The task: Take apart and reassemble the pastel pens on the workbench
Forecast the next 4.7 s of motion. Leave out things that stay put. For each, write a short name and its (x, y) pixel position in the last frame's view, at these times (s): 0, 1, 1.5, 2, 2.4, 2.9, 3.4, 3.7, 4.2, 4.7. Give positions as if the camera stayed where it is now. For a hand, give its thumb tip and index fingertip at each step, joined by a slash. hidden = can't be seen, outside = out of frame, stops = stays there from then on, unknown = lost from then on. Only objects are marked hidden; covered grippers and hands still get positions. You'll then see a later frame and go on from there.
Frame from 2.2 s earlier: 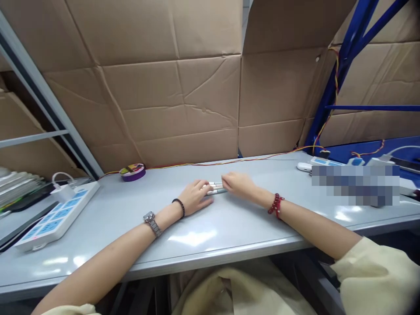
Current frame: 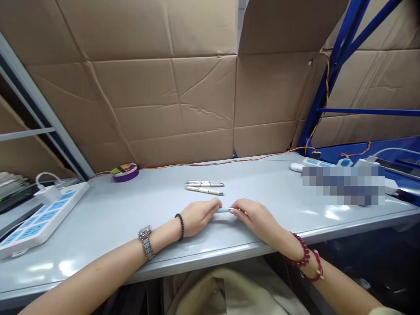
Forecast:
pastel blue pen: (215, 211) (215, 211) (213, 208) (210, 202) (211, 207) (212, 211) (203, 208) stops
pastel cream pen: (204, 191) (204, 191) (204, 191) (204, 191) (204, 191) (204, 191) (204, 184) (222, 212) (218, 217) (215, 214)
silver cone pen tip: hidden (234, 211) (235, 206) (239, 204) (242, 202) stops
left hand: (217, 207)/(220, 211) (218, 209)/(221, 209) (216, 211)/(229, 206) (213, 203)/(226, 195) (215, 208)/(228, 201) (217, 211)/(221, 209) (212, 201)/(212, 197) (224, 219)/(222, 207) (225, 221)/(223, 227) (218, 211)/(220, 218)
right hand: (232, 209)/(232, 214) (235, 213)/(229, 209) (237, 208)/(235, 208) (243, 205)/(236, 207) (238, 205)/(233, 195) (237, 187)/(231, 187) (222, 179)/(226, 185) (245, 200)/(257, 216) (231, 219)/(241, 227) (231, 220)/(233, 218)

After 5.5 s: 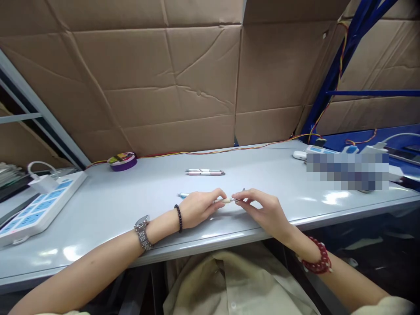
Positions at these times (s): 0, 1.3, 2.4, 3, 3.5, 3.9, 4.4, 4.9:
pastel cream pen: (215, 202) (206, 189) (199, 190) stops
pastel pink pen: (205, 174) (206, 174) (218, 210) (217, 205) (217, 206) (216, 208) (216, 204) (211, 195)
silver cone pen tip: (234, 199) (256, 186) stops
silver cone pen tip: hidden hidden hidden (239, 202) (238, 204) (239, 203) (240, 202) (251, 174)
left hand: (224, 203)/(225, 202) (212, 190)/(214, 184) (229, 210)/(227, 222) (224, 199)/(224, 208) (226, 205)/(230, 207) (226, 206)/(228, 202) (218, 206)/(235, 203) (215, 197)/(223, 193)
right hand: (239, 203)/(234, 200) (225, 175)/(224, 172) (240, 203)/(245, 213) (237, 204)/(236, 203) (238, 205)/(233, 207) (235, 205)/(235, 209) (238, 204)/(236, 202) (253, 174)/(249, 178)

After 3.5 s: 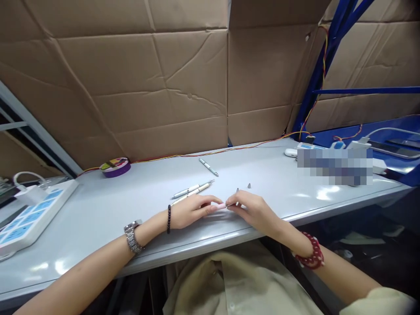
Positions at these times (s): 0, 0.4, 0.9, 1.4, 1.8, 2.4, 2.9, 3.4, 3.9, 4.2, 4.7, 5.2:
pastel pink pen: (210, 207) (209, 210) (209, 206) (204, 197) (200, 197) (195, 186) (182, 190) stops
pastel green pen: (209, 166) (209, 166) (209, 166) (209, 166) (209, 166) (203, 165) (230, 178) (211, 201) (211, 200) (210, 204) (210, 201) (202, 197)
silver cone pen tip: (229, 205) (230, 204) (231, 202) (242, 174) (238, 179) stops
silver cone pen tip: hidden hidden hidden hidden hidden hidden hidden hidden (229, 197) (230, 202) (232, 197) (249, 170)
left hand: (219, 206)/(224, 208) (219, 208)/(221, 203) (211, 208)/(228, 203) (209, 199)/(217, 194) (208, 195)/(205, 194) (199, 187)/(197, 175) (217, 201)/(212, 174) (215, 200)/(213, 205) (214, 197)/(210, 204) (221, 208)/(217, 204) (211, 205)/(225, 198) (209, 197)/(215, 190)
right hand: (231, 205)/(226, 208) (228, 205)/(228, 210) (230, 205)/(229, 203) (245, 174)/(241, 178) (244, 179)/(238, 182) (209, 170)/(215, 169) (255, 155)/(270, 175) (232, 197)/(241, 205) (231, 198)/(230, 202) (231, 199)/(231, 209) (233, 198)/(230, 197) (251, 172)/(247, 174)

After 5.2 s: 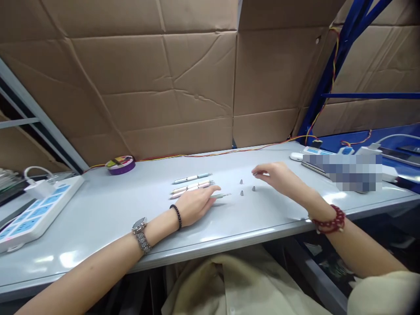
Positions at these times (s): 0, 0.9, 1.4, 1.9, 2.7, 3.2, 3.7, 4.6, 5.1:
pastel blue pen: (192, 179) (194, 178) (197, 177) (199, 183) (202, 182) (197, 183) stops
pastel cream pen: (192, 186) (192, 186) (195, 185) (197, 187) (200, 186) (196, 187) stops
pastel pink pen: (187, 192) (187, 192) (193, 189) (193, 191) (198, 190) (194, 191) stops
pastel green pen: (206, 199) (200, 200) (202, 198) (202, 198) (200, 195) (201, 195) (201, 197) (214, 196) (212, 201)
silver cone pen tip: (254, 173) (249, 182) stops
left hand: (214, 199)/(219, 192) (195, 184)/(194, 171) (203, 200)/(201, 178) (205, 199)/(204, 180) (203, 201)/(201, 179) (200, 196)/(200, 183) (204, 198)/(200, 197) (214, 198)/(222, 192) (214, 203)/(210, 205)
right hand: (257, 176)/(251, 177) (264, 174)/(255, 167) (227, 191)/(226, 198) (225, 191)/(223, 192) (223, 178)/(222, 183) (229, 178)/(221, 175) (243, 194)/(239, 201) (252, 193)/(249, 191) (243, 199)/(239, 200)

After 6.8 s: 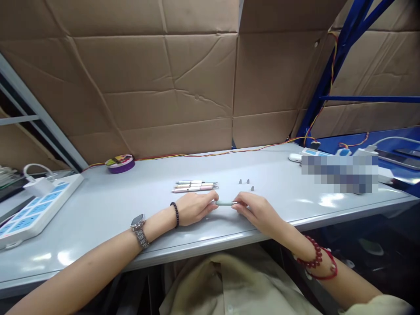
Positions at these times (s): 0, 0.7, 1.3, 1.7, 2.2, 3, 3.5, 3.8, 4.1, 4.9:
pastel pink pen: (195, 189) (195, 189) (195, 189) (198, 188) (199, 180) (213, 201) (213, 203) (214, 204) stops
pastel green pen: (214, 203) (215, 205) (228, 194) (241, 179) (234, 182) stops
silver cone pen tip: (234, 203) hidden hidden hidden (248, 196) stops
silver cone pen tip: (252, 188) (252, 188) (252, 188) (252, 188) (247, 192) (237, 199) (235, 202) (233, 204) stops
left hand: (215, 205)/(215, 204) (217, 206)/(216, 204) (216, 197)/(217, 187) (202, 190)/(200, 187) (202, 179)/(203, 182) (216, 204)/(217, 205) (217, 205)/(216, 207) (218, 207)/(216, 206) (217, 208)/(213, 209) (218, 211)/(212, 211)
right hand: (234, 204)/(237, 210) (233, 205)/(239, 212) (246, 197)/(250, 210) (264, 183)/(263, 190) (252, 184)/(254, 185) (238, 204)/(236, 200) (238, 206)/(234, 203) (235, 207)/(231, 203) (233, 205)/(232, 209) (232, 209)/(235, 215)

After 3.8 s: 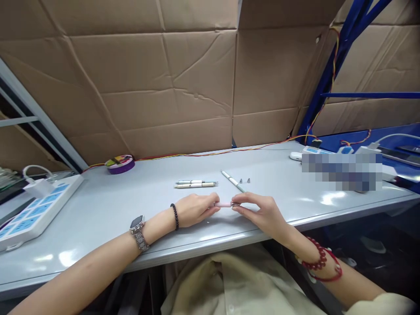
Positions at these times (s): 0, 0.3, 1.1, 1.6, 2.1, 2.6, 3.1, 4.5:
pastel pink pen: (214, 205) (214, 205) (214, 207) (214, 206) (215, 207) (215, 207) (215, 207) (232, 185)
silver cone pen tip: (234, 205) (232, 205) (233, 207) (234, 207) (234, 208) (234, 208) hidden (245, 197)
left hand: (219, 208)/(216, 207) (218, 209)/(213, 209) (218, 211)/(213, 212) (218, 209)/(213, 209) (218, 211)/(213, 209) (217, 210)/(214, 208) (219, 209)/(214, 209) (202, 187)/(200, 188)
right hand: (235, 207)/(232, 203) (233, 205)/(232, 209) (233, 209)/(236, 216) (232, 207)/(233, 210) (230, 210)/(232, 211) (230, 212)/(231, 209) (232, 208)/(238, 216) (254, 190)/(241, 181)

